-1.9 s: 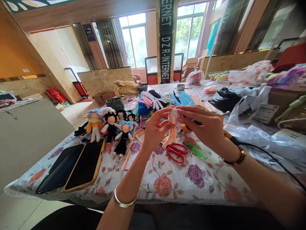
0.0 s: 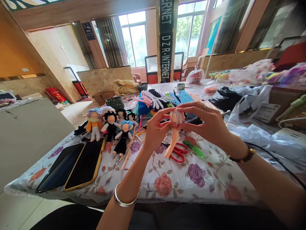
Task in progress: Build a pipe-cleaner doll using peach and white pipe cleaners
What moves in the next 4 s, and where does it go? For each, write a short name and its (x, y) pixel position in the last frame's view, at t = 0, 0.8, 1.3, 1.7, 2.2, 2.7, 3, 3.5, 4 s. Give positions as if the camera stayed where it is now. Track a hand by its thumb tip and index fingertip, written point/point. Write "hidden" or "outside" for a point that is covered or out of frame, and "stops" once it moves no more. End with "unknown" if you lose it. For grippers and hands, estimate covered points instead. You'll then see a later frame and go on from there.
peach and white pipe-cleaner doll: (176, 125) (178, 129) (179, 131) (180, 131) (179, 129) (175, 125) (174, 119) (175, 118) (168, 117)
left hand: (180, 124)/(176, 110) (179, 125)/(183, 118) (180, 127)/(183, 119) (181, 127)/(182, 118) (177, 125)/(182, 119) (175, 125)/(184, 121) (175, 127)/(186, 120) (178, 128)/(186, 118) (172, 125)/(185, 120)
right hand: (178, 124)/(176, 113) (178, 127)/(181, 122) (181, 123)/(178, 121) (181, 123)/(177, 118) (181, 125)/(173, 114) (181, 123)/(174, 114) (183, 117)/(177, 115) (182, 117)/(183, 118) (182, 115)/(183, 116)

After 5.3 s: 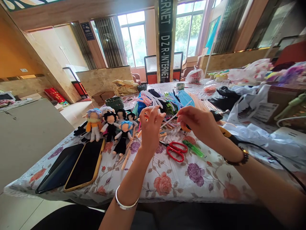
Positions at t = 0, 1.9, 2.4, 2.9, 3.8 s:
black and orange hot glue gun: (213, 119) hidden (218, 107) stops
left hand: (158, 119)/(167, 115) (162, 117)/(152, 108) (162, 117)/(149, 112) (161, 117)/(153, 113) (164, 118)/(156, 114)

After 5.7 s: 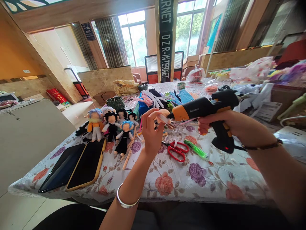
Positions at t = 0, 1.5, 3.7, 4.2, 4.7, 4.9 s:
left hand: (166, 120)/(161, 113) (167, 119)/(157, 114) stops
right hand: (198, 120)/(202, 127) (199, 119)/(203, 125) (198, 120)/(205, 125) (195, 118)/(199, 121) (197, 113)/(197, 114) (196, 113)/(195, 113)

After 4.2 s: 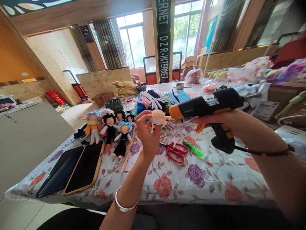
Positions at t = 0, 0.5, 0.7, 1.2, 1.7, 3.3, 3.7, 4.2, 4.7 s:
black and orange hot glue gun: (209, 108) (206, 106) (204, 106) (200, 108) (200, 109) (217, 123) stops
left hand: (164, 120)/(152, 117) (161, 120)/(152, 117) (161, 120)/(153, 117) (160, 120)/(154, 117) (157, 119)/(157, 117) (157, 119)/(149, 115) (158, 120)/(151, 114) (159, 121)/(153, 113) (160, 122)/(153, 113)
right hand: (193, 120)/(196, 123) (194, 114)/(194, 115) (194, 115)/(193, 115) (193, 117)/(193, 116) (192, 119)/(192, 119) (223, 112)/(241, 119) (188, 132)/(199, 138) (174, 143)/(179, 148) (177, 143)/(178, 146)

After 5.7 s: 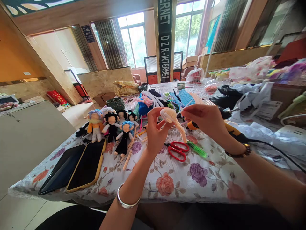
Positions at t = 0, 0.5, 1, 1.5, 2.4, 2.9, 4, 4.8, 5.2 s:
peach and white pipe-cleaner doll: (172, 119) (176, 121) (177, 122) (178, 123) (178, 122) (179, 123) (174, 118) stops
left hand: (176, 122)/(162, 110) (178, 123)/(167, 111) (179, 125)/(169, 113) (179, 124)/(167, 111) (182, 126)/(170, 113) (182, 127)/(174, 112) (177, 123)/(171, 109) stops

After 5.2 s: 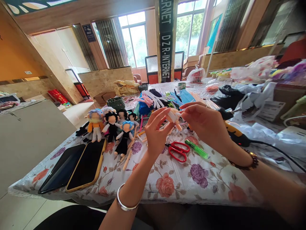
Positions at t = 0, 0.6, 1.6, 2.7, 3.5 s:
peach and white pipe-cleaner doll: (175, 118) (174, 118) (175, 118) (178, 123) (177, 124)
left hand: (177, 123)/(171, 109) (177, 123)/(171, 110) (178, 124)/(173, 109) (180, 124)/(176, 107) (180, 123)/(177, 107)
right hand: (182, 114)/(182, 117) (181, 114)/(181, 117) (182, 117)/(182, 120) (186, 116)/(176, 110) (182, 122)/(175, 112)

